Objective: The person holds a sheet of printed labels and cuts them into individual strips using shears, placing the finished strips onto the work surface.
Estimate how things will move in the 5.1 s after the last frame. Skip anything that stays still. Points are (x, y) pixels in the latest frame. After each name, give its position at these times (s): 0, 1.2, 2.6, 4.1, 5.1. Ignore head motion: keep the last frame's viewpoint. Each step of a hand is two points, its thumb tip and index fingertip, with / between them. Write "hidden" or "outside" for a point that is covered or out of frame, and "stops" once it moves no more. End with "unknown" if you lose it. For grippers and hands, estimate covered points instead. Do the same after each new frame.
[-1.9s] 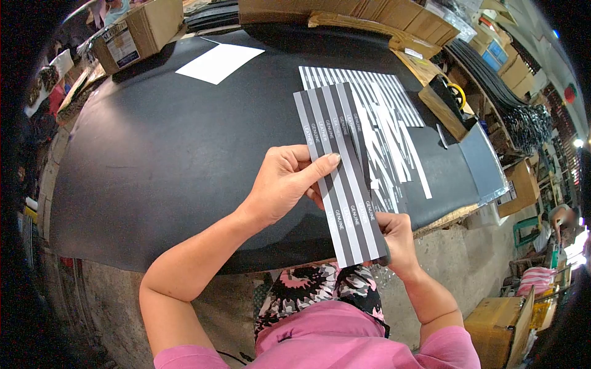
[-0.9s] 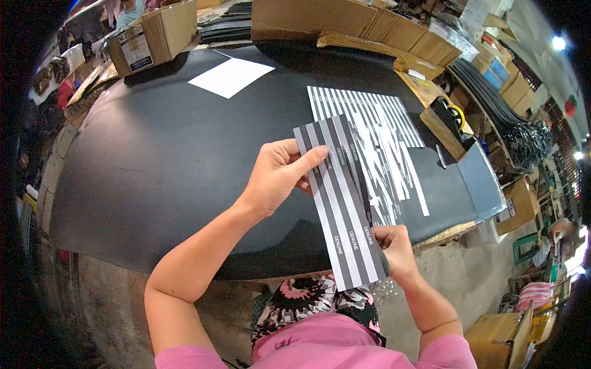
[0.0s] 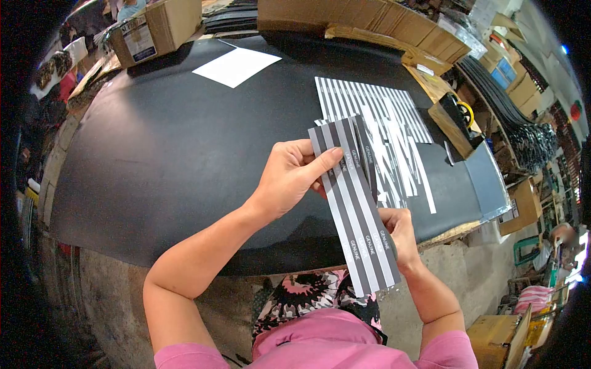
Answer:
grey and black striped label sheet: (355, 203) (355, 210) (346, 205) (339, 110) (340, 114)
large black shears: (372, 177) (367, 171) (367, 172) (377, 218) (377, 214)
left hand: (341, 152)/(344, 161) (341, 157)/(344, 165) (339, 152)/(340, 163) (345, 160)/(348, 160) (346, 165)/(351, 164)
right hand: (357, 233)/(360, 230) (356, 233)/(359, 227) (358, 203)/(359, 216) (362, 257)/(368, 257) (361, 252)/(369, 253)

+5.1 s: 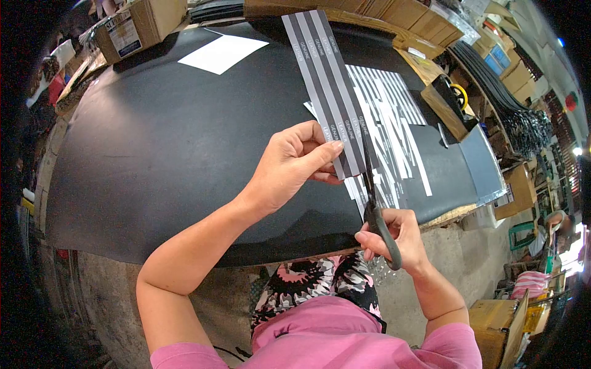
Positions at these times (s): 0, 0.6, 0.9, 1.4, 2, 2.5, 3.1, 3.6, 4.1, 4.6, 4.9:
grey and black striped label sheet: (329, 91) (329, 93) (329, 93) (326, 92) (326, 90) (323, 98) (330, 117) stops
large black shears: (371, 196) (371, 197) (371, 197) (371, 197) (369, 196) (372, 194) (367, 182) (368, 183) (368, 185) stops
left hand: (336, 145)/(342, 144) (339, 145)/(343, 144) (336, 145)/(341, 146) (338, 144)/(343, 144) (337, 143)/(341, 145) (324, 119)/(326, 127) (335, 141)/(341, 143) (336, 141)/(342, 144) unknown
right hand: (356, 237)/(364, 238) (356, 235)/(369, 240) (357, 233)/(369, 241) (359, 230)/(372, 244) (359, 229)/(373, 245) (367, 232)/(382, 246) (356, 222)/(371, 232) (357, 221)/(373, 233) (360, 221)/(375, 237) (360, 221)/(375, 237) (365, 222)/(379, 236)

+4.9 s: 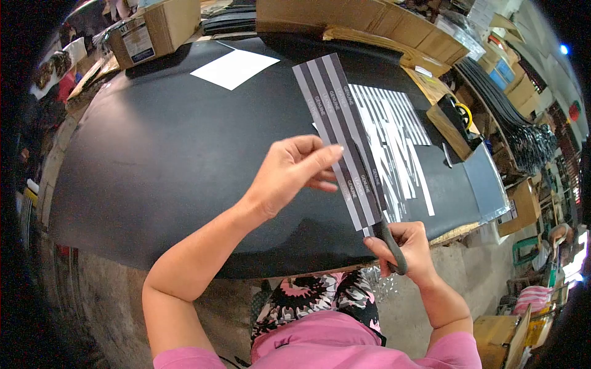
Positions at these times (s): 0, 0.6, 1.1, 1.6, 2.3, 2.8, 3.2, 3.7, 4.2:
grey and black striped label sheet: (340, 139) (341, 166) (335, 160) (332, 153) (341, 164) (337, 162) (340, 164) (344, 170) (328, 151)
large black shears: (376, 207) (368, 204) (364, 202) (363, 201) (367, 201) (364, 199) (368, 202) (370, 199) (368, 207)
left hand: (336, 153)/(341, 154) (339, 158)/(340, 165) (334, 155)/(336, 163) (331, 151)/(331, 152) (340, 159)/(340, 166) (336, 157)/(338, 160) (338, 156)/(340, 158) (336, 152)/(342, 160) (320, 139)/(329, 143)
right hand: (368, 241)/(381, 255) (365, 247)/(371, 248) (362, 244)/(365, 252) (362, 240)/(367, 247) (366, 243)/(367, 244) (364, 242)/(365, 245) (369, 245)/(368, 246) stops

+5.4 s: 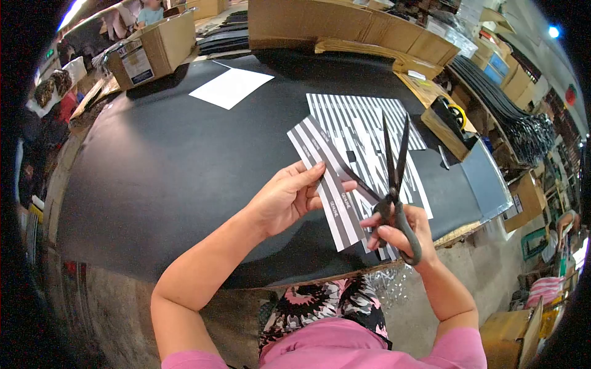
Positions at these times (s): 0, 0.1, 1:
large black shears: (394, 195) (397, 207) (365, 214)
left hand: (321, 160)/(338, 163) (316, 157)/(333, 156) (337, 180)/(342, 184)
right hand: (376, 230)/(371, 226) (381, 242)/(378, 240) (362, 255)/(367, 256)

